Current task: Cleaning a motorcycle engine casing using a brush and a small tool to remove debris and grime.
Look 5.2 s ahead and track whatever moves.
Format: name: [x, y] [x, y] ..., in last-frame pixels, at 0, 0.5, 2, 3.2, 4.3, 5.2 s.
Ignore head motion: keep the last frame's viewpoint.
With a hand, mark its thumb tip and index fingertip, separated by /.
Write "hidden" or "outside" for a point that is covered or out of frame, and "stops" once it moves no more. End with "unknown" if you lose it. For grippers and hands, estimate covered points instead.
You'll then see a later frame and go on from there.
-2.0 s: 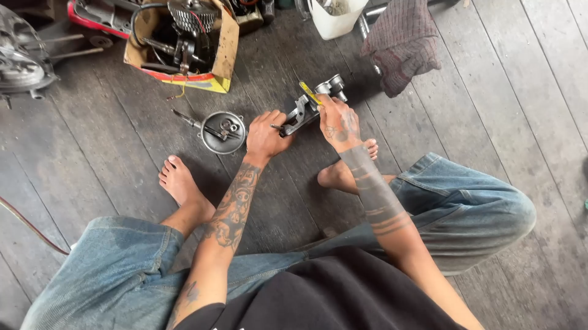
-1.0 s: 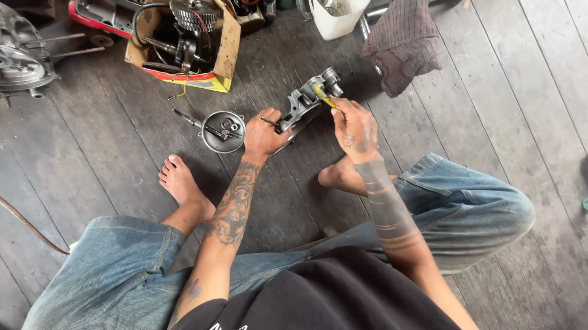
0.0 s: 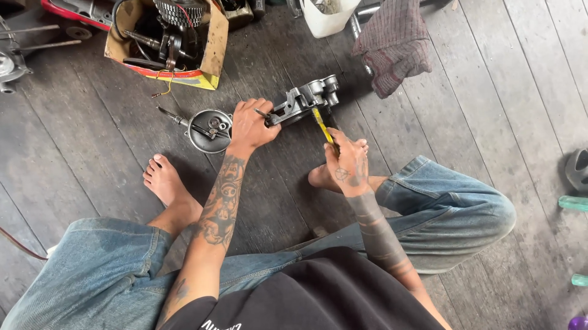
yellow-handled brush: [324, 129] [317, 118] [311, 99] [309, 92] [332, 102] [337, 104]
left hand: [280, 122]/[270, 114] [261, 99]/[271, 100] [260, 96]/[264, 125] [258, 96]/[263, 124] [256, 94]/[259, 122] [254, 94]/[257, 122]
right hand: [327, 146]/[328, 130] [324, 138]/[323, 122] [319, 122]/[315, 108] [317, 115]/[311, 101] [350, 111]/[342, 102] [348, 109]/[348, 105]

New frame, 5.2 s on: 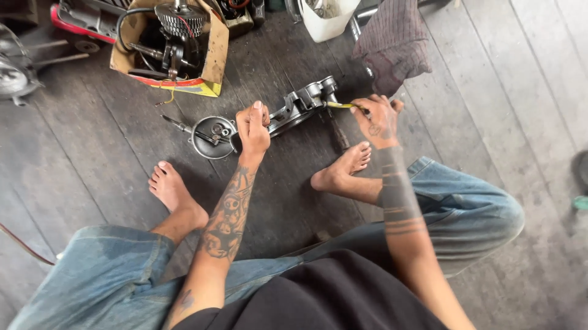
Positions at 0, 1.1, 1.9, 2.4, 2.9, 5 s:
yellow-handled brush: [341, 105] [302, 106] [295, 100] [307, 113] [292, 126] [301, 129]
left hand: [256, 101]/[260, 129] [254, 102]/[259, 129] [255, 104]/[259, 129] [250, 102]/[256, 126] [250, 103]/[255, 126] [239, 97]/[246, 121]
right hand: [352, 110]/[352, 106] [315, 118]/[312, 109] [307, 109]/[307, 101] [315, 126]/[316, 121] [303, 136]/[304, 135] [305, 140]/[305, 136]

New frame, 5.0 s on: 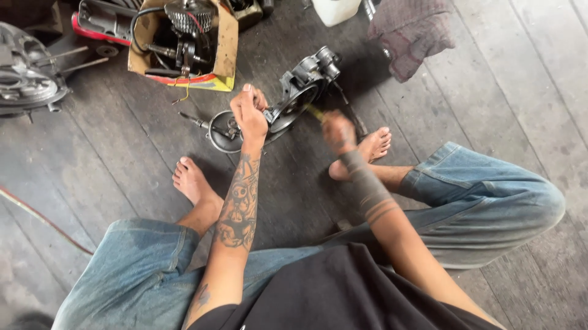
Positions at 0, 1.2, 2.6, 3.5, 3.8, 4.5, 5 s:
yellow-handled brush: [317, 114] [332, 99] [314, 122] [288, 133] [282, 130] [314, 101] [309, 95]
right hand: [322, 125]/[321, 121] [326, 99]/[327, 102] [319, 120]/[320, 118] [292, 134]/[292, 137] [288, 137]/[289, 133] [315, 101]/[317, 98] [313, 105]/[311, 102]

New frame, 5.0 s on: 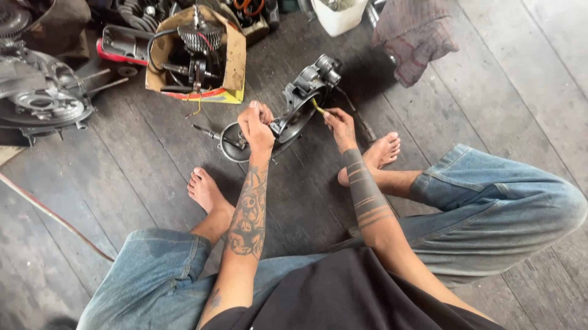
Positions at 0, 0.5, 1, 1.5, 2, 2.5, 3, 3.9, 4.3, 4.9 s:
yellow-handled brush: [320, 109] [316, 119] [311, 116] [307, 114] [310, 112] [307, 119] [308, 112] [283, 147] [291, 148] [281, 151]
left hand: [251, 104]/[260, 128] [245, 105]/[254, 126] [242, 101]/[251, 123] [244, 103]/[253, 125] [249, 104]/[258, 127] [247, 103]/[255, 126] [248, 107]/[257, 129] [245, 105]/[255, 127] [242, 103]/[250, 125] [231, 103]/[242, 124]
right hand: [324, 119]/[323, 116] [317, 126]/[316, 127] [312, 126]/[313, 131] [309, 125]/[312, 124] [313, 121]/[314, 128] [312, 125]/[313, 129] [311, 123]/[314, 122] [294, 145]/[290, 149] [293, 142]/[290, 150] [289, 152]/[289, 157]

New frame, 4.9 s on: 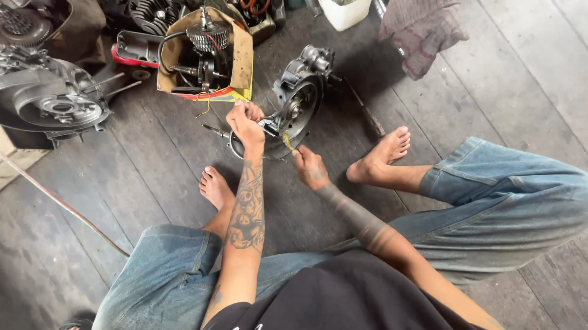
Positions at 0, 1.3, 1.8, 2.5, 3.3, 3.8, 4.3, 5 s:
silver engine casing half: [294, 99] [296, 99] [293, 95] [297, 91] [290, 95] [284, 107] [292, 104] [294, 107]
yellow-handled brush: [289, 145] [300, 117] [301, 130] [303, 119] [291, 127] [304, 126] [295, 138] [310, 135]
left hand: [237, 98]/[249, 118] [249, 96]/[258, 119] [241, 93]/[251, 116] [252, 88]/[263, 113] [244, 93]/[258, 116] [234, 98]/[248, 116] [236, 103]/[248, 124] [244, 109]/[256, 130]
right hand: [297, 146]/[297, 151] [301, 127]/[301, 129] [303, 129]/[305, 132] [305, 121]/[310, 115] [296, 130]/[300, 123] [304, 129]/[308, 123] [298, 142]/[301, 141] [310, 133]/[310, 138]

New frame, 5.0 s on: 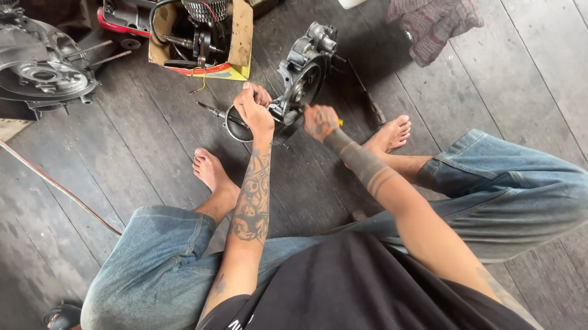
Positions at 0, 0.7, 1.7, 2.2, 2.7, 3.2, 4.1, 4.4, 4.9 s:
yellow-handled brush: [311, 113] [310, 112] [330, 94] [324, 103] [312, 112] [301, 121] [308, 122] [305, 127] [303, 135]
right hand: [311, 111]/[311, 116] [309, 112]/[313, 116] [327, 99]/[331, 103] [322, 104]/[328, 108] [308, 114]/[315, 117] [317, 107]/[318, 114] [309, 132]/[316, 129] [307, 133]/[313, 134] [312, 138]/[311, 138]

